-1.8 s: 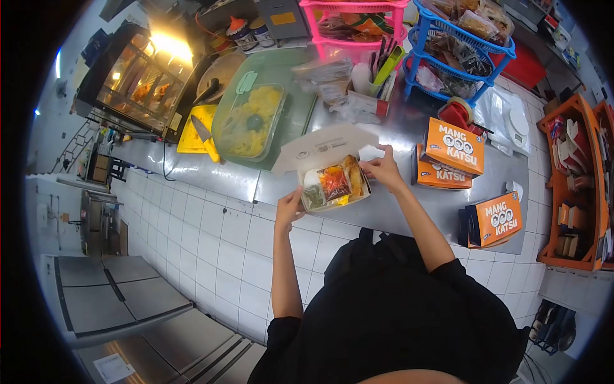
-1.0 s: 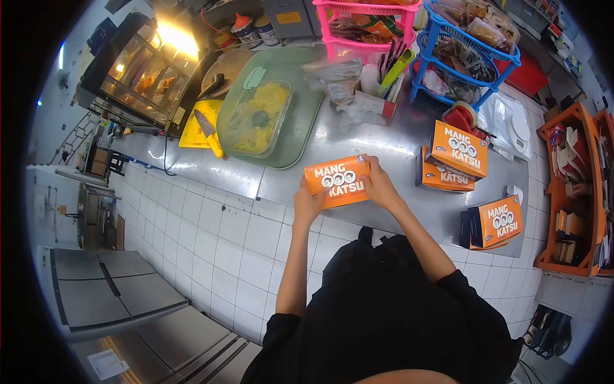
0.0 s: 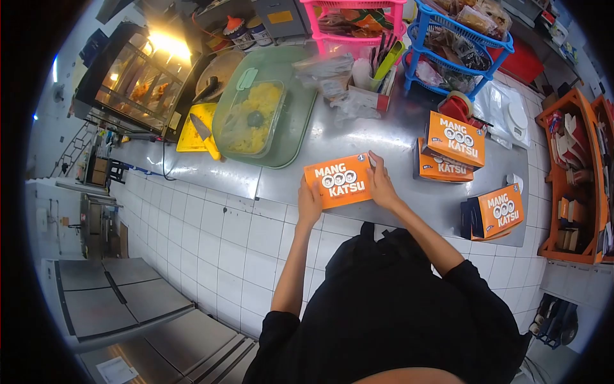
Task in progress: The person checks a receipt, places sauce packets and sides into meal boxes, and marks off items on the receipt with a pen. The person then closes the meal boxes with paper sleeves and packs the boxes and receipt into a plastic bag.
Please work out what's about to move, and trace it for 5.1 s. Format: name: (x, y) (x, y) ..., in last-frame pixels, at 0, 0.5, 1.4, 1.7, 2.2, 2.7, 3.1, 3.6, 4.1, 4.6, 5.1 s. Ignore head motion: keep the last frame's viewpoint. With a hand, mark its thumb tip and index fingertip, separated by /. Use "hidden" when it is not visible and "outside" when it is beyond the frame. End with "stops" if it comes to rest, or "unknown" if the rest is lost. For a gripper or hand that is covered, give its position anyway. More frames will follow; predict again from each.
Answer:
orange Mang Katsu meal box: (340, 181) (339, 180) (341, 179) (339, 182) (356, 169) (358, 160) stops
white digital kitchen scale: (515, 119) (515, 119) (515, 119) (515, 119) (515, 119) (515, 119) (515, 112) (487, 77) (482, 85) (504, 104) (506, 98)
pack of clear plastic bags: (497, 110) (497, 110) (497, 110) (497, 110) (497, 110) (497, 110) (497, 110) (477, 88) (474, 92) (489, 105) (491, 103)
left hand: (319, 179)/(308, 171) (314, 177)/(305, 186) (332, 202)/(337, 173) (324, 201)/(338, 179) (356, 192)/(361, 169) (522, 150)/(533, 127) (520, 132)/(524, 103) (504, 92)/(493, 78) (499, 102)/(485, 86) (511, 117)/(510, 94) (516, 119)/(511, 92)
right hand: (367, 169)/(371, 152) (367, 166)/(369, 147) (358, 200)/(342, 178) (358, 203)/(345, 181) (394, 225)/(385, 202) (524, 141)/(533, 140) (528, 121)/(529, 120) (511, 114)/(513, 105) (509, 107)/(509, 102) (511, 108)/(513, 101) (507, 103)/(508, 103)

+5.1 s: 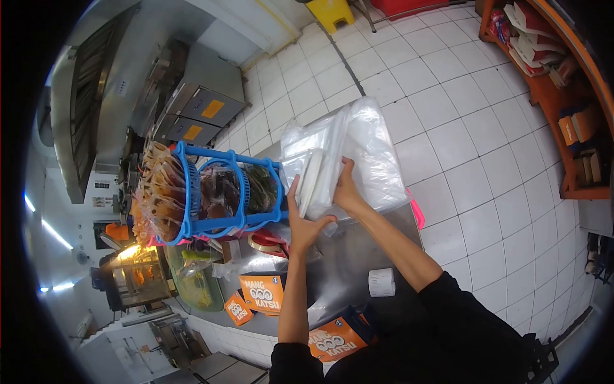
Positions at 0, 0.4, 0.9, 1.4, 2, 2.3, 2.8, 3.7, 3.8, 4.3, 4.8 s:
white digital kitchen scale: (307, 184) (288, 183) (283, 185) (285, 183) (288, 183) (300, 187) (349, 166) (341, 183) stops
pack of clear plastic bags: (329, 165) (315, 164) (310, 162) (311, 162) (314, 163) (317, 168) (338, 176) stops
clear plastic carrier bag: hidden hidden hidden (358, 165) (353, 167) (331, 164) outside outside outside outside outside
left hand: (330, 211)/(299, 180) (310, 202)/(286, 189) (309, 204)/(281, 192) (309, 203)/(284, 192) (310, 203)/(286, 192) (311, 208)/(283, 195) (377, 251)/(356, 204) outside outside outside (254, 382)/(252, 383)
right hand: (320, 182)/(341, 158) (346, 146)/(343, 129) (342, 133)/(333, 117) (353, 123)/(349, 112) (339, 139)/(328, 124) (324, 115)/(313, 107) unknown

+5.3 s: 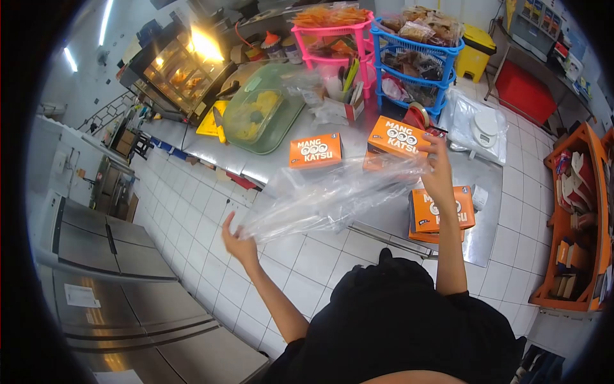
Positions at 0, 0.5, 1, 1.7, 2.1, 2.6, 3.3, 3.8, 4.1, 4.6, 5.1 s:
orange Mang Katsu meal box: (316, 152) (316, 152) (314, 157) (279, 128) (309, 160) (341, 152) stops
orange Mang Katsu meal box: (399, 138) (399, 138) (399, 138) (399, 138) (399, 138) (396, 134) (274, 138) (301, 162) (304, 151) (283, 122) (283, 122)
orange Mang Katsu meal box: (390, 162) (390, 162) (390, 162) (390, 162) (390, 162) (390, 162) (390, 162) (390, 162) (390, 162) (388, 150) (274, 146)
clear plastic carrier bag: (331, 197) (320, 190) (236, 158) (336, 158) (282, 150) (307, 143) (322, 140) (310, 155) (306, 146) (302, 147) (311, 133)
left hand: (246, 226)/(239, 218) (277, 207)/(263, 193) (218, 150)/(220, 154) (295, 159)/(303, 154) (243, 151)/(246, 144) (276, 147)/(277, 138) (273, 160)/(281, 159) (280, 159)/(280, 154) (280, 160)/(284, 151) (277, 160)/(273, 146) (253, 151)/(268, 152)
right hand: (409, 165)/(419, 140) (346, 169)/(335, 139) (310, 174)/(300, 143) (267, 141)/(282, 104) (294, 165)/(315, 143) (346, 145)/(356, 108) (256, 140)/(280, 114) (290, 170)/(309, 144) (287, 167)/(296, 157) (385, 175)/(390, 138) (262, 157)/(282, 131)

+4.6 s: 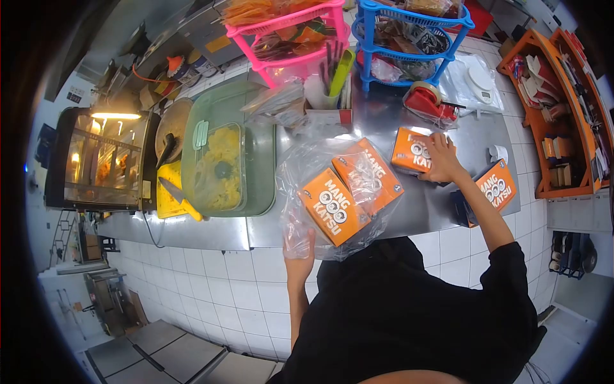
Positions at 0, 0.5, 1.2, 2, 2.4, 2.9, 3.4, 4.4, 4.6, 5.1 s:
orange Mang Katsu meal box: (420, 152) (309, 225) (330, 217) (335, 217) stops
orange Mang Katsu meal box: (491, 190) (491, 190) (491, 190) (485, 193) (481, 173) (364, 168) (361, 174) (405, 171) stops
orange Mang Katsu meal box: hidden hidden (483, 209) (483, 209) (483, 209) (483, 209) (483, 209) (484, 161) (491, 174) (333, 187)
clear plastic carrier bag: (331, 197) (331, 168) (336, 183) (357, 201) (348, 199) (348, 201) (349, 189) (361, 199) (338, 210) (344, 205)
left hand: (310, 230)/(292, 214) (269, 232)/(283, 219) (359, 247)/(335, 232) (321, 265)/(314, 236) (318, 239)/(317, 216) (299, 263)/(320, 252) (372, 212)/(363, 216) (305, 288)/(294, 243) (304, 265)/(325, 242) (303, 290)/(336, 291)
right hand: (424, 178)/(416, 137) (307, 250)/(302, 195) (343, 205)/(339, 190) (494, 210)/(482, 177) (493, 217)/(500, 156) (353, 199)/(370, 154) (382, 208)/(390, 174) (479, 178)/(488, 132) (505, 247)/(513, 133) (322, 214)/(328, 159)

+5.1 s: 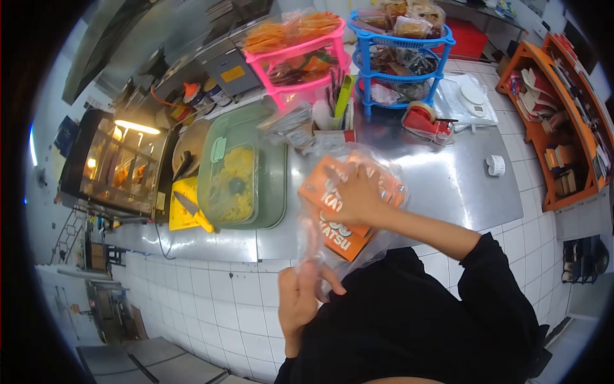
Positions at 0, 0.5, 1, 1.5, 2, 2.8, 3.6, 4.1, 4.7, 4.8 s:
orange Mang Katsu meal box: (338, 195) (373, 192) stops
clear plastic carrier bag: (347, 211) (357, 205) (388, 181) (397, 197) (389, 198) (389, 198) (389, 198) (389, 198) (408, 183) (416, 178)
white paper receipt: (495, 165) (495, 165) (495, 165) (492, 115) (371, 200) (430, 175) (421, 177) (370, 215) (388, 198) (390, 198)
left hand: (304, 260)/(336, 271) (282, 201)/(286, 182) (266, 203)/(267, 173) (325, 174)/(354, 204) (268, 234)/(239, 224) (406, 120)/(398, 113) (372, 134)/(336, 124) (345, 174)/(345, 172) (371, 165)/(358, 152) (371, 170)/(362, 157)
right hand: (326, 216)/(332, 168) (433, 214)/(423, 186) (497, 111)/(495, 94) (483, 121)/(478, 93) (376, 196)/(365, 192) (470, 216)/(463, 208) (462, 240)/(455, 225) (403, 250)/(398, 210) (467, 177)/(469, 173) (478, 163)/(480, 163)

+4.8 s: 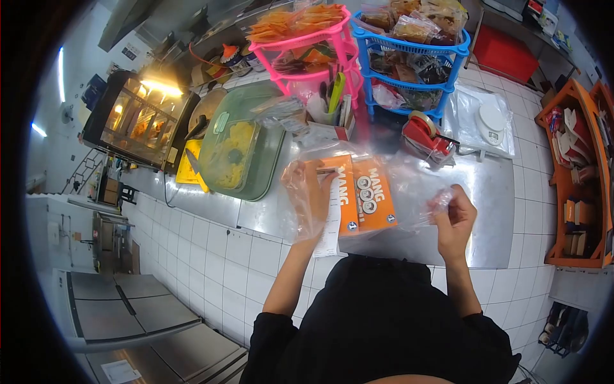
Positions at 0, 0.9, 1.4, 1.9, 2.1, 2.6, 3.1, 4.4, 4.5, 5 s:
clear plastic carrier bag: (363, 197) (328, 195) (322, 214) (330, 208) stops
white paper receipt: (329, 209) (329, 210) (332, 213) (332, 198) (332, 197) (331, 201) (327, 201) hidden hidden hidden
pink and clear plastic packet: (387, 96) (387, 96) (387, 96) (387, 96) (387, 96) (385, 95) (390, 97) (448, 182) (452, 180) (459, 163)
left hand: (328, 176)/(316, 163) (325, 207)/(323, 182) (325, 242)/(327, 169) (330, 241)/(328, 168) (337, 239)/(329, 169) (341, 245)/(329, 169) (330, 226)/(320, 166) (438, 181)/(457, 173) (440, 179)/(458, 169) (431, 171)/(463, 156)
right hand: (434, 203)/(434, 205) (333, 242)/(334, 214) (357, 296)/(332, 281) (410, 130)/(408, 123) (388, 108)/(389, 103) (396, 111)/(396, 103) (393, 110)/(400, 99) (483, 227)/(525, 187) (488, 226)/(531, 183) (500, 226)/(555, 177)

